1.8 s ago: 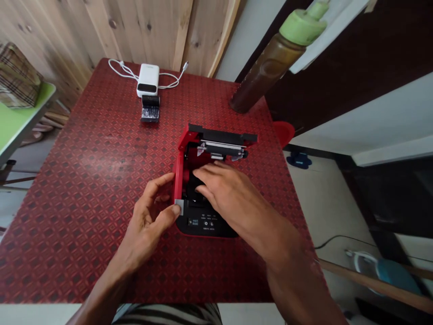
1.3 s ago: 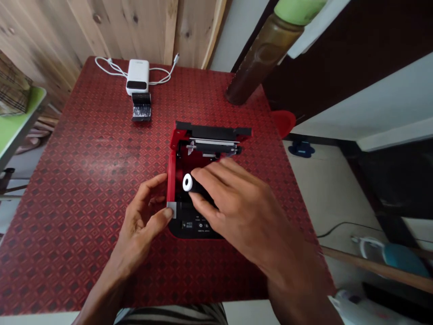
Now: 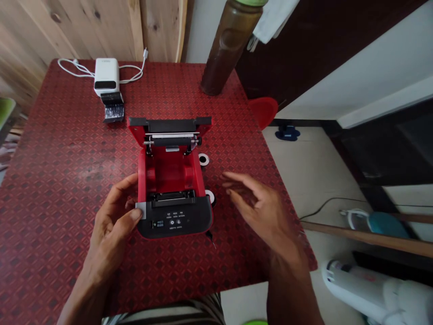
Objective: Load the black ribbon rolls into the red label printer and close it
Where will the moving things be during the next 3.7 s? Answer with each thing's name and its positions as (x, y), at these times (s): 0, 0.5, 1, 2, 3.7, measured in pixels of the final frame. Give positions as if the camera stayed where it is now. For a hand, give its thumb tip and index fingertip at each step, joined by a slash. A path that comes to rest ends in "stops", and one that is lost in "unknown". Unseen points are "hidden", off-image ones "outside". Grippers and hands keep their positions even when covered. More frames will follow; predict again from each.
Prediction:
black ribbon roll with white core: (203, 161) (216, 156) (251, 169) (166, 174) (166, 185)
left hand: (141, 202)/(140, 176) (141, 202)/(139, 175) (140, 203)/(140, 176) (140, 204)/(141, 178) (124, 132)/(141, 118)
right hand: (226, 189)/(218, 174) (207, 163)/(209, 155) (242, 186)/(242, 166) (176, 175)/(165, 173) (179, 213)/(167, 213)

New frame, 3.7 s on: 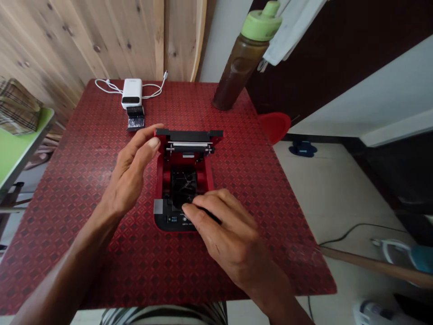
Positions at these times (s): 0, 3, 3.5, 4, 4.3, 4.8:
right hand: (194, 209)/(183, 209) (223, 217)/(226, 192) (234, 213)/(234, 190) (245, 206)/(238, 189) (201, 186)/(188, 185) (186, 181)/(181, 184)

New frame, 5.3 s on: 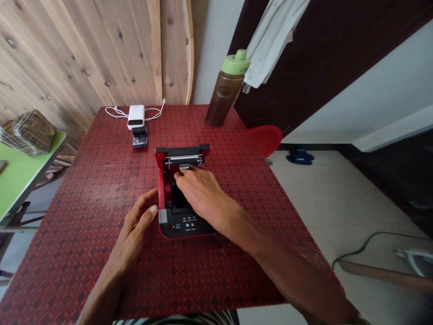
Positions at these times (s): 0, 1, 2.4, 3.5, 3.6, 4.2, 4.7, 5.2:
black ribbon roll with white core: (219, 207) (219, 207) (219, 207) (179, 191) (179, 192) (179, 194) (182, 194) hidden
black ribbon roll with white core: (179, 190) (222, 167) (212, 176) stops
left hand: (157, 203)/(162, 192) (158, 204)/(163, 191) (157, 203)/(159, 189) (159, 203)/(163, 191) (158, 203)/(163, 191) (158, 203)/(163, 192) (155, 158)/(161, 149) (169, 194)/(160, 176)
right hand: (185, 181)/(177, 184) (222, 177)/(222, 166) (225, 200)/(218, 189) (187, 192)/(179, 195) (189, 190)/(180, 196) (189, 196)/(171, 200) (194, 202)/(188, 210) (201, 210)/(194, 214)

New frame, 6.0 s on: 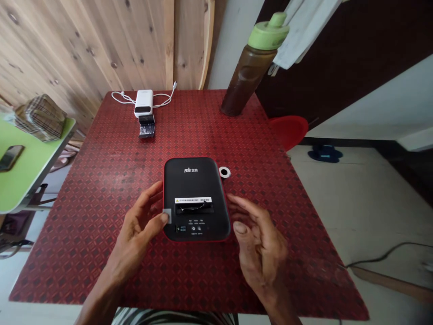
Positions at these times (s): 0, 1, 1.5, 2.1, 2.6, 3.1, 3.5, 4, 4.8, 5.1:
black ribbon roll with white core: hidden (189, 196) (189, 196) (183, 187) (253, 199) (230, 208) stops
black ribbon roll with white core: (224, 172) (224, 172) (224, 172) (224, 172) (224, 172) (224, 172) (225, 174) (280, 184) (190, 189) (187, 187)
right hand: (236, 221)/(233, 200) (225, 232)/(218, 207) (199, 193)/(187, 197) (190, 186)/(184, 188) (249, 206)/(248, 192) (234, 220)/(224, 199) (221, 185)/(226, 172) (258, 191)/(261, 176) (199, 193)/(189, 185) (198, 187)/(190, 186)

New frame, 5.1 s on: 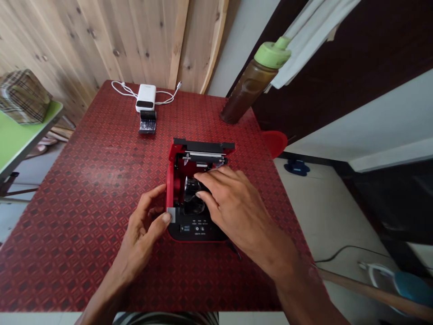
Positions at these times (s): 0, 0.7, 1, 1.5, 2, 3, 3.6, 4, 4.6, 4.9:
left hand: (171, 209)/(169, 187) (171, 209)/(169, 187) (171, 208)/(169, 186) (169, 175)/(164, 149) (177, 191)/(171, 188) (171, 210)/(168, 187) (173, 206)/(169, 186) (173, 206)/(169, 186) (176, 204)/(166, 178) (176, 201)/(169, 172)
right hand: (201, 188)/(193, 186) (189, 186)/(188, 191) (205, 187)/(186, 189) (208, 204)/(198, 211) (213, 218)/(202, 215) (226, 241)/(234, 217) (219, 238)/(231, 219) (223, 240)/(231, 220) (194, 190)/(181, 191) (191, 183)/(180, 187)

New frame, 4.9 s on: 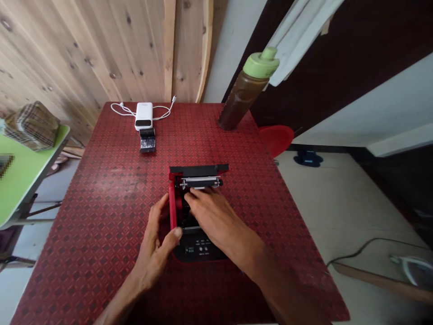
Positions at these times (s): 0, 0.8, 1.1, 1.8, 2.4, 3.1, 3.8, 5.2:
black ribbon roll with white core: (231, 225) (231, 225) (231, 225) (231, 225) (271, 239) (188, 207) (190, 213) (189, 207)
black ribbon roll with white core: (187, 207) (268, 176) (234, 189) (228, 195) stops
left hand: (179, 224)/(171, 194) (175, 236)/(169, 199) (173, 245)/(169, 200) (175, 237)/(171, 198) stops
right hand: (193, 201)/(183, 205) (258, 183)/(266, 172) (228, 192)/(232, 187) (241, 220)/(234, 208) (263, 238)/(254, 220) (192, 201)/(187, 208) (201, 218)/(192, 232) (195, 215)/(193, 226)

